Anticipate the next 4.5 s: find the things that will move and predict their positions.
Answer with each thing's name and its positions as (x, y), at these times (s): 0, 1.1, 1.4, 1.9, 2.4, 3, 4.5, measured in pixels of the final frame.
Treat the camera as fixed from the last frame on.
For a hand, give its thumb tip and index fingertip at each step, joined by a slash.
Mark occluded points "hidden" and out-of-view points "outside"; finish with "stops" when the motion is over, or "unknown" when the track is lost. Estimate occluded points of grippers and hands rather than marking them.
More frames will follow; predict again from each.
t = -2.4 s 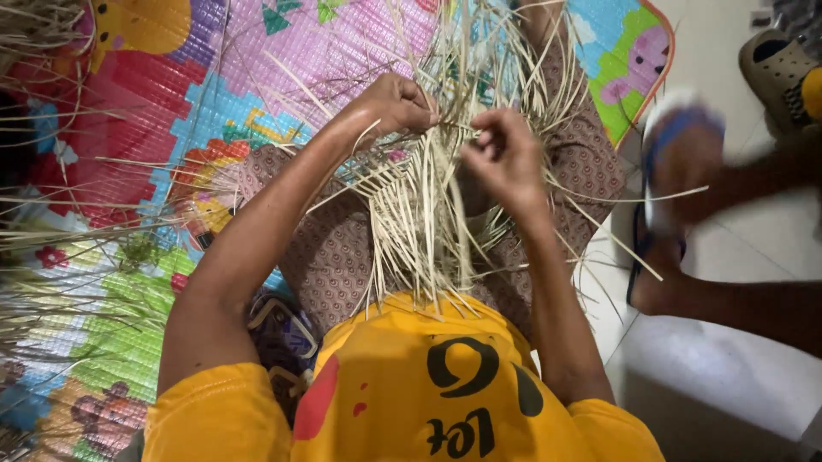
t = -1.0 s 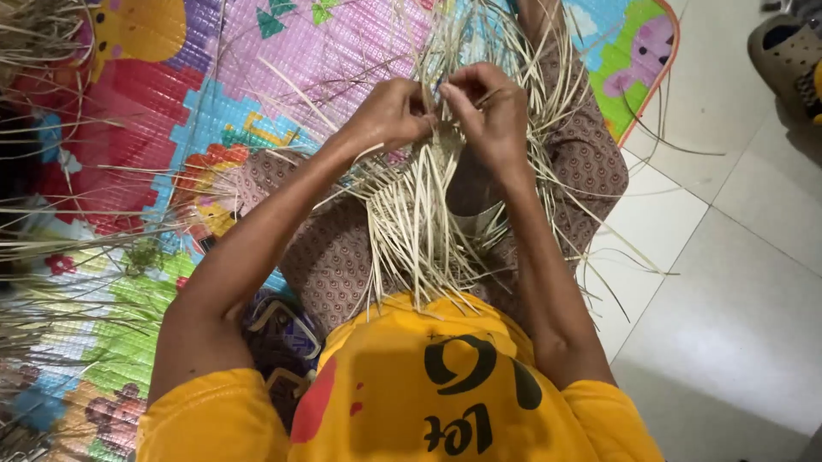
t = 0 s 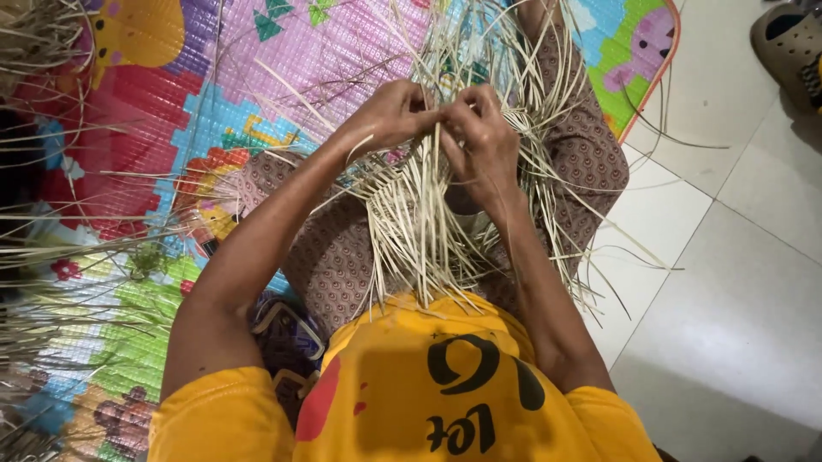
left hand: (448, 115)/(423, 128) (439, 125)/(433, 119) (434, 120)/(436, 115) (443, 114)/(441, 110) (436, 127)/(432, 129) (436, 122)/(430, 125) (447, 121)/(423, 125)
right hand: (444, 120)/(446, 118) (454, 120)/(458, 95) (456, 123)/(457, 127) (456, 105)/(455, 108) (449, 146)/(448, 134) (457, 72)/(458, 70) (456, 145)/(456, 144)

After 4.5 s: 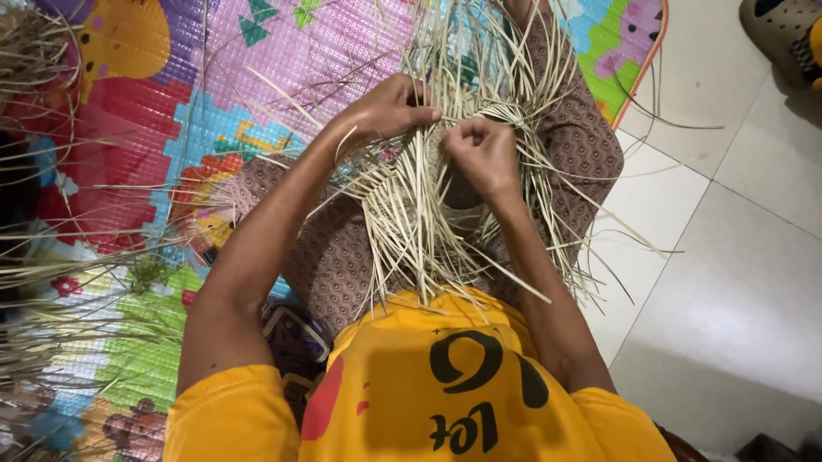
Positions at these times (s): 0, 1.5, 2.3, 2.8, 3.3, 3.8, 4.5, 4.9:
left hand: (439, 118)/(415, 122) (431, 120)/(427, 118) (433, 125)/(429, 117) (429, 121)/(426, 124) (435, 128)/(432, 132) (438, 126)/(430, 113) (443, 128)/(432, 128) (445, 115)/(434, 106)
right hand: (449, 141)/(449, 140) (461, 156)/(454, 150) (463, 80)/(468, 79) (438, 144)/(443, 144) (455, 63)/(458, 69) (448, 129)/(448, 122) (459, 87)/(457, 82) (450, 129)/(455, 121)

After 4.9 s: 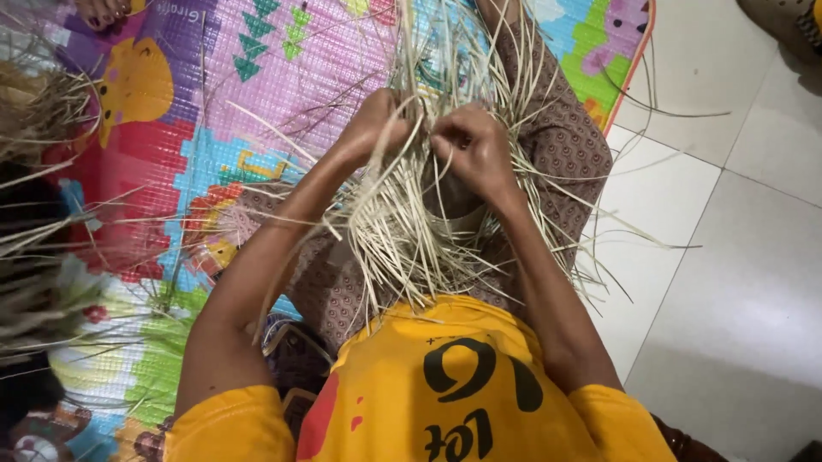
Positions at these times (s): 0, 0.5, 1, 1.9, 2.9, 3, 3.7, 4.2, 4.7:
left hand: (426, 131)/(416, 123) (434, 138)/(416, 141) (433, 135)/(424, 134) (432, 128)/(399, 106) (441, 132)/(421, 125) (435, 137)/(421, 132) (427, 142)/(417, 117) (423, 141)/(411, 133) (422, 138)/(415, 133)
right hand: (433, 144)/(437, 136) (437, 111)/(438, 112) (442, 133)/(443, 132) (430, 151)/(433, 154) (444, 114)/(449, 113) (456, 106)/(458, 106) (443, 151)/(448, 146) (434, 144)/(438, 138) (452, 140)/(449, 133)

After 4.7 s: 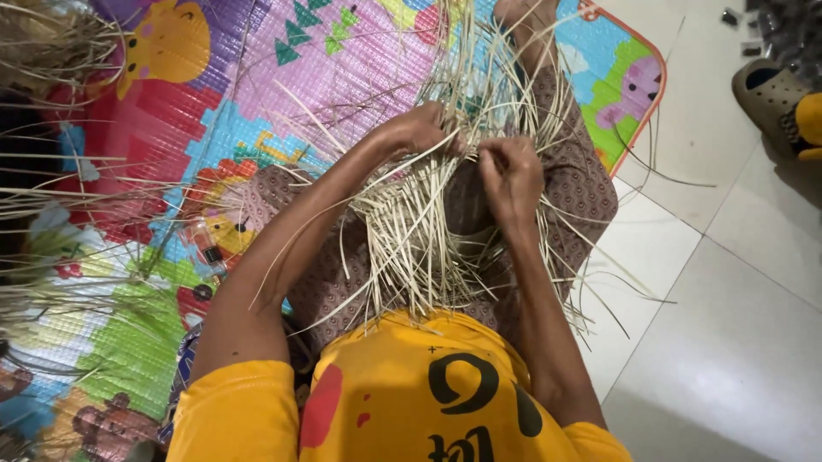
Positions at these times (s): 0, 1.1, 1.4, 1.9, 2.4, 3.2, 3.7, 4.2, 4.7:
partly woven straw basket: (448, 216) (453, 214) (448, 214) (449, 221) (453, 219) (458, 214) (458, 216) (487, 237) (591, 301)
left hand: (455, 150)/(447, 145) (478, 159)/(452, 139) (466, 148)/(445, 135) (465, 163)/(458, 153) (475, 118)/(463, 145) (463, 160)/(456, 154) (471, 149)/(467, 156) (470, 144)/(476, 129) (605, 230)/(601, 233)
right hand: (485, 158)/(483, 151) (474, 139)/(478, 136) (453, 202)/(454, 189) (453, 204)/(429, 196) (474, 261)/(461, 247) (496, 118)/(504, 119) (741, 26)/(768, 3) (517, 255)/(544, 244) (618, 310)/(625, 334)

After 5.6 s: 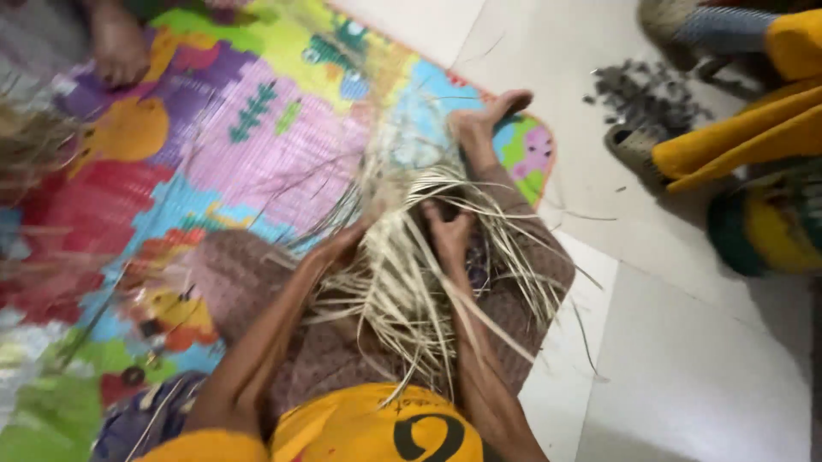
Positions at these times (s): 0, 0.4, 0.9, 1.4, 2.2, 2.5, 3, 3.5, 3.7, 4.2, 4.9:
partly woven straw basket: (424, 257) (417, 263) (402, 282) (424, 272) (407, 365) (407, 365) (396, 362) (392, 352) (402, 347) (405, 326) (404, 325)
left hand: (372, 212)/(379, 205) (377, 211)/(370, 211) (391, 215)/(390, 217) (299, 235)/(318, 180) (252, 227)/(287, 190) (319, 325)/(332, 275) (385, 305)/(373, 296) (403, 239)/(393, 267) (393, 231)/(388, 272) (362, 223)/(378, 259) (399, 278)/(384, 278)
right hand: (422, 194)/(460, 188) (418, 216)/(451, 216) (418, 266)/(445, 261) (480, 311)/(466, 289) (490, 408)/(488, 368) (445, 407)/(450, 367) (360, 377)/(410, 325) (345, 372)/(401, 325) (552, 342)/(528, 333) (480, 309)/(471, 327) (383, 332)/(411, 316)

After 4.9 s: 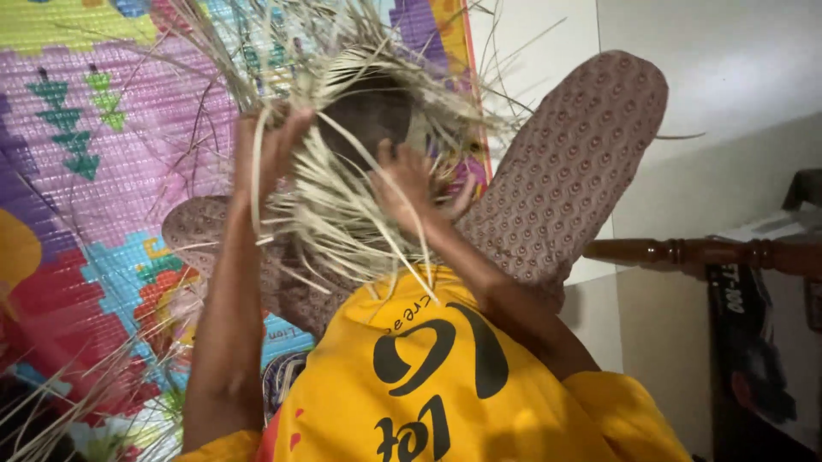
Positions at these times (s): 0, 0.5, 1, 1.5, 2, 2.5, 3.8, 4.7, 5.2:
partly woven straw basket: (363, 154) (369, 162) (382, 146) (387, 131) (337, 182) (316, 178) (312, 162) (291, 183) (303, 180)
left hand: (312, 112)/(306, 125) (317, 116)/(298, 145) (316, 109)/(300, 133) (329, 98)/(319, 111) (223, 69)/(243, 106) (272, 140)/(257, 143) (271, 136)/(270, 131) (200, 35)/(198, 64) (238, 150)/(244, 149)
right hand: (372, 176)/(384, 143) (452, 128)/(447, 129) (458, 75)/(472, 82) (439, 111)/(464, 101) (420, 133)/(412, 96) (319, 198)/(300, 177) (292, 129)/(283, 123) (283, 126)/(268, 95) (283, 150)/(286, 143)

